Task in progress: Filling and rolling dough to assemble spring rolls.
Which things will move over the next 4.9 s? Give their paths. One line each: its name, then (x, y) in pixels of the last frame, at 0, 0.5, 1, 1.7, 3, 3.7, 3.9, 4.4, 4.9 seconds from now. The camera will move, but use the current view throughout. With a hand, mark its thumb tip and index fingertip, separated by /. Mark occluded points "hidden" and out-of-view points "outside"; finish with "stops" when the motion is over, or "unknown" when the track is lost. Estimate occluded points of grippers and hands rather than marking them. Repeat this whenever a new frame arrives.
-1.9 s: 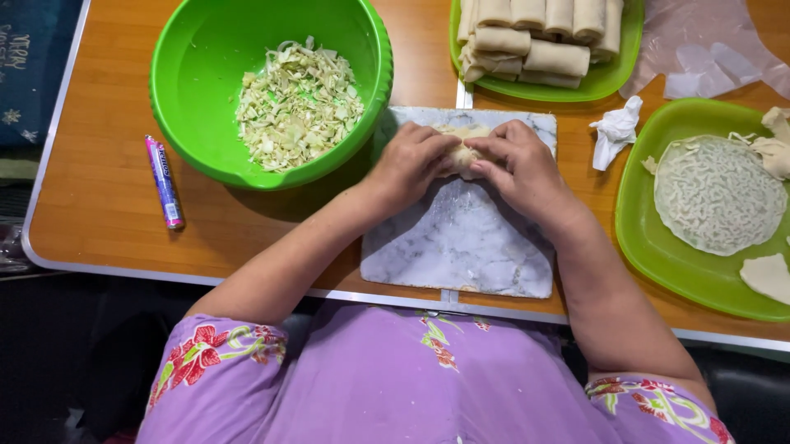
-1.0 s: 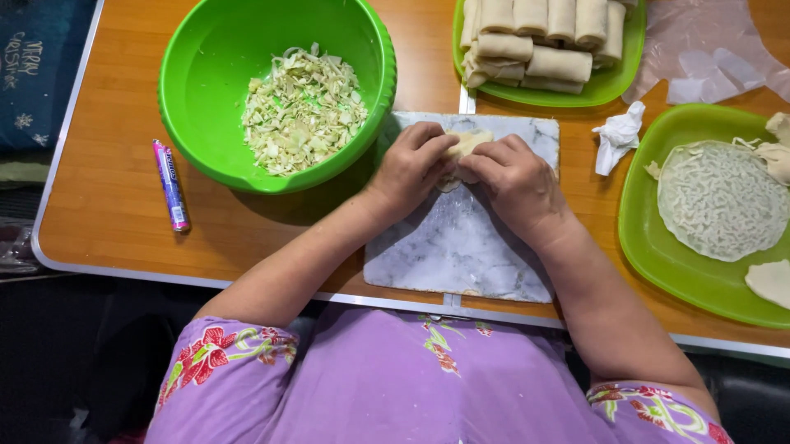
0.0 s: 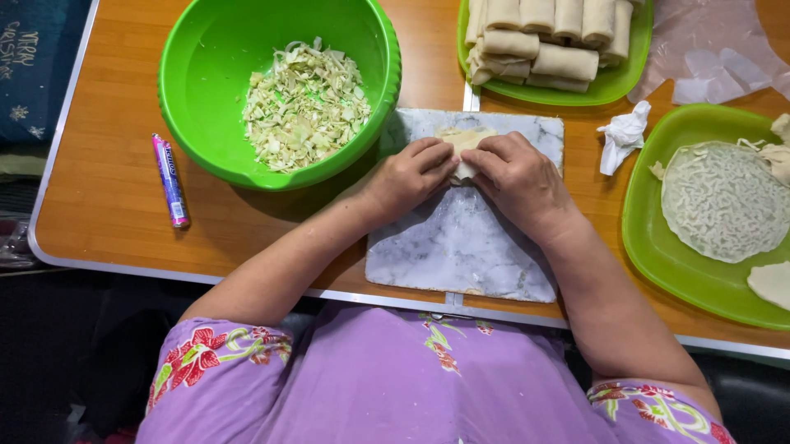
right hand: (473, 176)/(466, 156) (463, 177)/(467, 158) (463, 188)/(467, 139) (464, 177)/(471, 148) (457, 187)/(460, 157) (458, 161)/(459, 154) (457, 164)/(458, 152) (458, 171)/(457, 153) (477, 158)/(475, 136)

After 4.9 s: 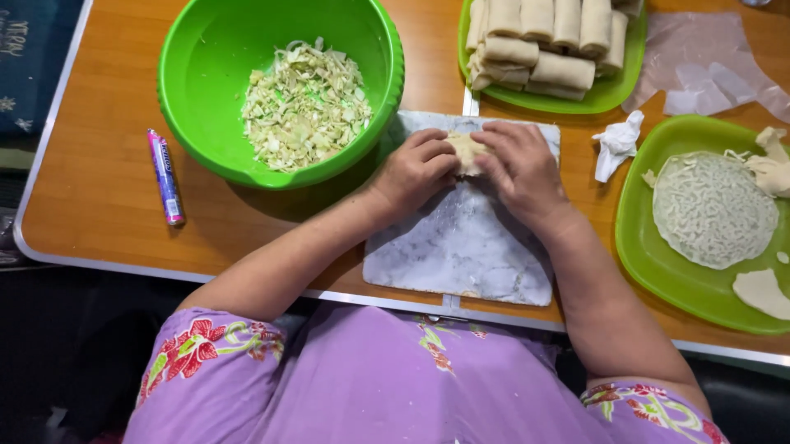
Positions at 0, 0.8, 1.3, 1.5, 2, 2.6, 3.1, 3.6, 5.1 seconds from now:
lumpy filled spring roll: (465, 153) (472, 155) (470, 160) (466, 171) (465, 176) (466, 176) (467, 179) (464, 175) (459, 169)
left hand: (451, 182)/(453, 163) (450, 182)/(458, 160) (451, 176)/(456, 163) (446, 197)/(454, 182) (447, 203)/(447, 187) (449, 204)/(465, 183) (442, 206)/(462, 188) (446, 207)/(460, 187) (447, 192)/(453, 171)
right hand: (478, 158)/(477, 137) (472, 186)/(483, 129) (483, 175)/(471, 147) (475, 199)/(466, 168) (479, 211)/(481, 167) (494, 184)/(485, 165) (474, 156)/(483, 154) (479, 209)/(475, 177) (462, 191)/(463, 171)

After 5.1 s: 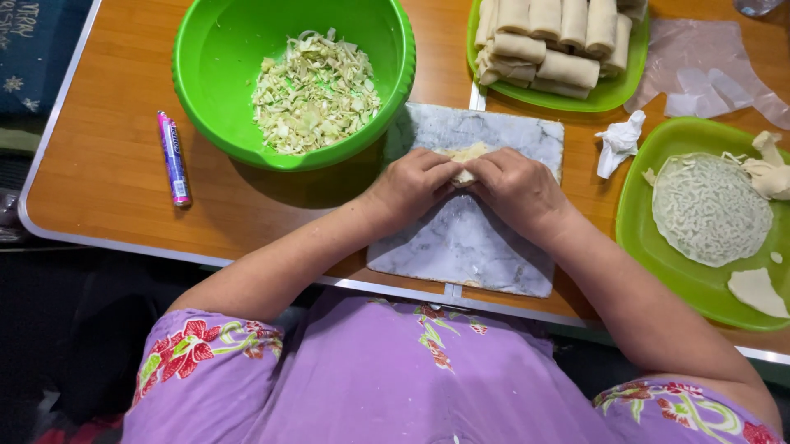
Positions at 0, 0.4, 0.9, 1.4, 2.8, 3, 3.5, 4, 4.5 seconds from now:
lumpy filled spring roll: (465, 164) (465, 158) (468, 153) (467, 150) (466, 148) (470, 147) (468, 141) (463, 146) (460, 144)
left hand: (453, 187)/(460, 166) (454, 166)/(458, 150) (455, 144)/(457, 129) (452, 137)/(453, 125) (460, 166)/(467, 114) (454, 162)/(461, 106) (443, 171)/(449, 130) (446, 171)/(449, 120) (444, 164)/(446, 132)
right hand: (468, 187)/(470, 166) (474, 170)/(470, 161) (473, 155)/(470, 132) (484, 135)/(476, 116) (476, 156)/(473, 133) (491, 143)/(484, 111) (463, 168)/(474, 117) (473, 112)/(473, 102) (467, 121)/(462, 112)

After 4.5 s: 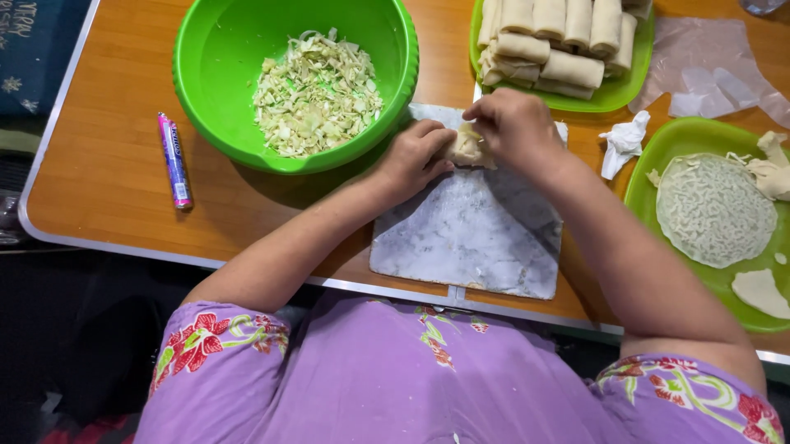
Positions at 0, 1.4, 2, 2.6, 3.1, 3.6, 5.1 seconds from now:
left hand: (450, 167)/(453, 135) (466, 165)/(469, 135) (468, 163)/(472, 144) (470, 173)/(476, 136) (471, 167)/(474, 145) (471, 165)/(474, 145) (441, 179)/(451, 119)
right hand: (475, 123)/(469, 114) (480, 157)/(483, 148) (479, 157)/(481, 162) (491, 167)/(499, 126) (482, 156)/(488, 152) (496, 155)/(494, 142) (483, 156)/(497, 103)

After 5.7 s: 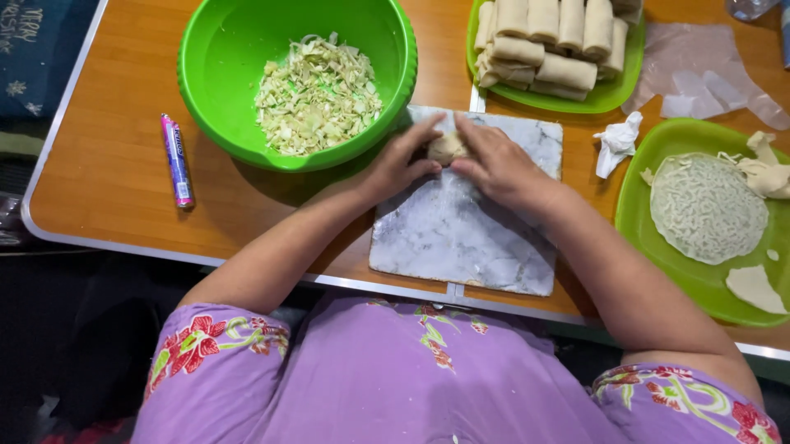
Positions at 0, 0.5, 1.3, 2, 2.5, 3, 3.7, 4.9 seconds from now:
lumpy filled spring roll: (448, 148) (442, 143) (425, 140) (437, 150) (465, 142) (495, 122) (643, 54) (716, 67)
left hand: (440, 169)/(441, 113) (443, 165)/(443, 112) (443, 175)/(440, 107) (431, 147)/(428, 102) (429, 143)/(427, 103) (423, 139)/(424, 101) (422, 141)/(422, 104) (399, 135)/(405, 100)
right hand: (457, 164)/(459, 114) (459, 143)/(456, 118) (454, 158)/(455, 143) (459, 172)/(452, 148) (464, 156)/(457, 139) (498, 124)/(493, 117) (651, 54)/(650, 60) (736, 69)/(739, 65)

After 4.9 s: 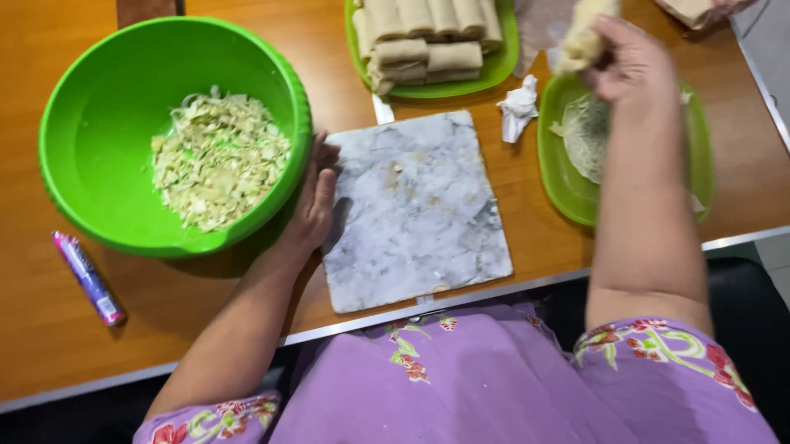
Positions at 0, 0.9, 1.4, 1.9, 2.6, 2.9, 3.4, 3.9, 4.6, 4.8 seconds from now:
lumpy filled spring roll: (584, 35) (734, 133) outside stops
thin round spring roll wrapper: (585, 138) (585, 138) (585, 138) (576, 144) (574, 157) (578, 156) (588, 152) (603, 150) (619, 137) (591, 153)
left hand: (329, 172)/(322, 136) (503, 188)/(518, 151) (607, 114)/(621, 93) (582, 109)/(585, 100) (612, 98)/(624, 78) (628, 98)/(634, 75) (617, 138)/(608, 121) (656, 131)/(647, 137) (704, 115)/(692, 131) (686, 118)/(665, 129)
right hand: (599, 19)/(601, 15) (699, 131)/(718, 117) (710, 72)/(701, 61) (631, 97)/(622, 82) (629, 98)/(631, 77) (629, 105)/(633, 90) (658, 97)/(650, 89) (692, 91)/(686, 82) (742, 75)/(748, 65) (712, 91)/(713, 85)

